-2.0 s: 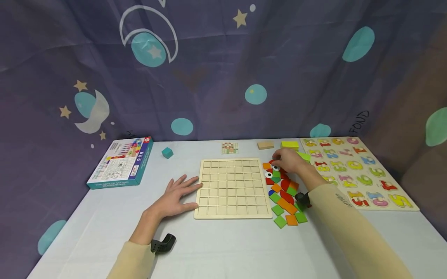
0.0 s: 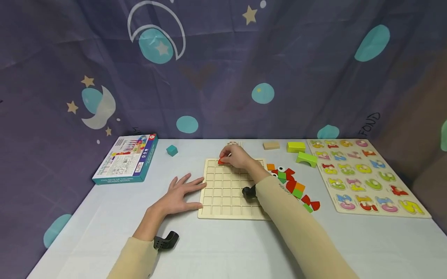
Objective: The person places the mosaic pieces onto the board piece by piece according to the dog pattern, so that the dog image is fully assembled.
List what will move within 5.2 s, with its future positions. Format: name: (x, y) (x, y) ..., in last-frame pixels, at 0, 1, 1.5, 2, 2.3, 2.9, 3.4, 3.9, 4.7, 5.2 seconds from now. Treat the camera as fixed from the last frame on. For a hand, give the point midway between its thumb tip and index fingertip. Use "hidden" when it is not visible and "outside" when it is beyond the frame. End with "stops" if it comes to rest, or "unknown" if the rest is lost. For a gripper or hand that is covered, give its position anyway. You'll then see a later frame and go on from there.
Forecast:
orange square mosaic piece: (271, 167) (271, 167) (271, 167) (271, 167) (271, 167) (271, 167) (271, 166) (262, 162) (233, 161) (227, 163)
right hand: (226, 159) (223, 163) (223, 164) (229, 161) (254, 157) (275, 167) (276, 165) (267, 158) (238, 159) (232, 160)

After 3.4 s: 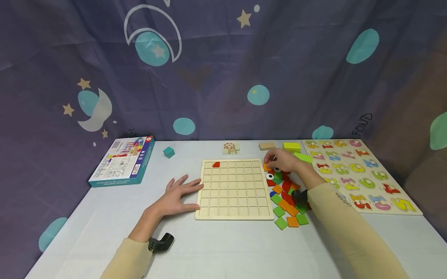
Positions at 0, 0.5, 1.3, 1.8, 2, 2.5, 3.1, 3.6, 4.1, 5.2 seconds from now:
orange square mosaic piece: (267, 167) (258, 162) (229, 162) (223, 164) stops
red quarter-circle mosaic piece: (286, 171) (286, 171) (286, 171) (286, 171) (286, 171) (286, 171) (286, 171) (286, 171) (285, 171) (262, 162)
right hand: (272, 165) (263, 159) (235, 159) (229, 161) (228, 163) (236, 159) (274, 158) (289, 167) (292, 171) (267, 161)

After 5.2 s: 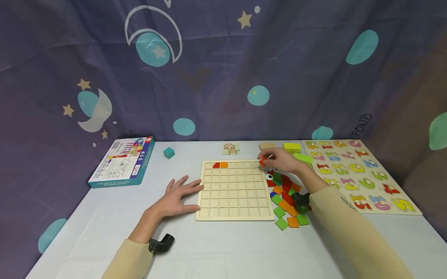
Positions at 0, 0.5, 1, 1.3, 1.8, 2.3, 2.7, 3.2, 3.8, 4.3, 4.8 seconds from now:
red quarter-circle mosaic piece: (263, 163) (246, 162) (235, 163) stops
red quarter-circle mosaic piece: (286, 179) (286, 179) (286, 179) (286, 179) (286, 179) (286, 179) (286, 179) (286, 179) (285, 178) (281, 170) (262, 171)
right hand: (267, 161) (251, 159) (239, 159) (236, 161) (235, 164) (251, 157) (272, 163) (284, 170) (289, 178) (286, 172) (268, 170)

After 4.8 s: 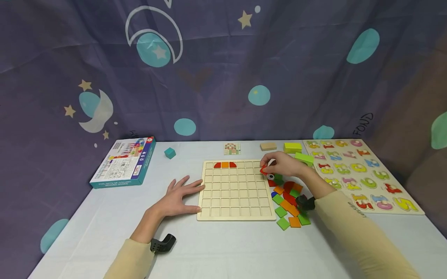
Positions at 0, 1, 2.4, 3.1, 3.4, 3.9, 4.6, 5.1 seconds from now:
red quarter-circle mosaic piece: (263, 170) (231, 172) (209, 172) stops
right hand: (269, 170) (236, 170) (214, 171) (225, 162) (244, 160) (273, 168) (283, 177) (284, 174)

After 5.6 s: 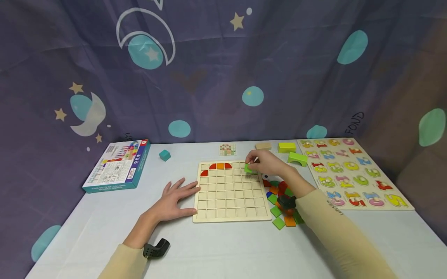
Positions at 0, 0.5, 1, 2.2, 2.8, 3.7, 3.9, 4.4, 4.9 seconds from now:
green square mosaic piece: (249, 169) (218, 173) (204, 178) stops
right hand: (253, 166) (223, 171) (210, 177) (237, 169) (265, 171) (277, 182) (275, 183) (271, 184) (271, 179)

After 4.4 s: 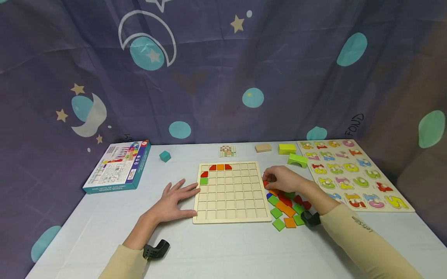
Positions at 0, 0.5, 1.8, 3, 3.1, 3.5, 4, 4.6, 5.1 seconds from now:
red quarter-circle mosaic piece: (266, 184) (265, 180) (217, 185) (205, 188) stops
right hand: (271, 185) (271, 180) (222, 184) (212, 188) (212, 188) (211, 188) (225, 176) (260, 169) (270, 175)

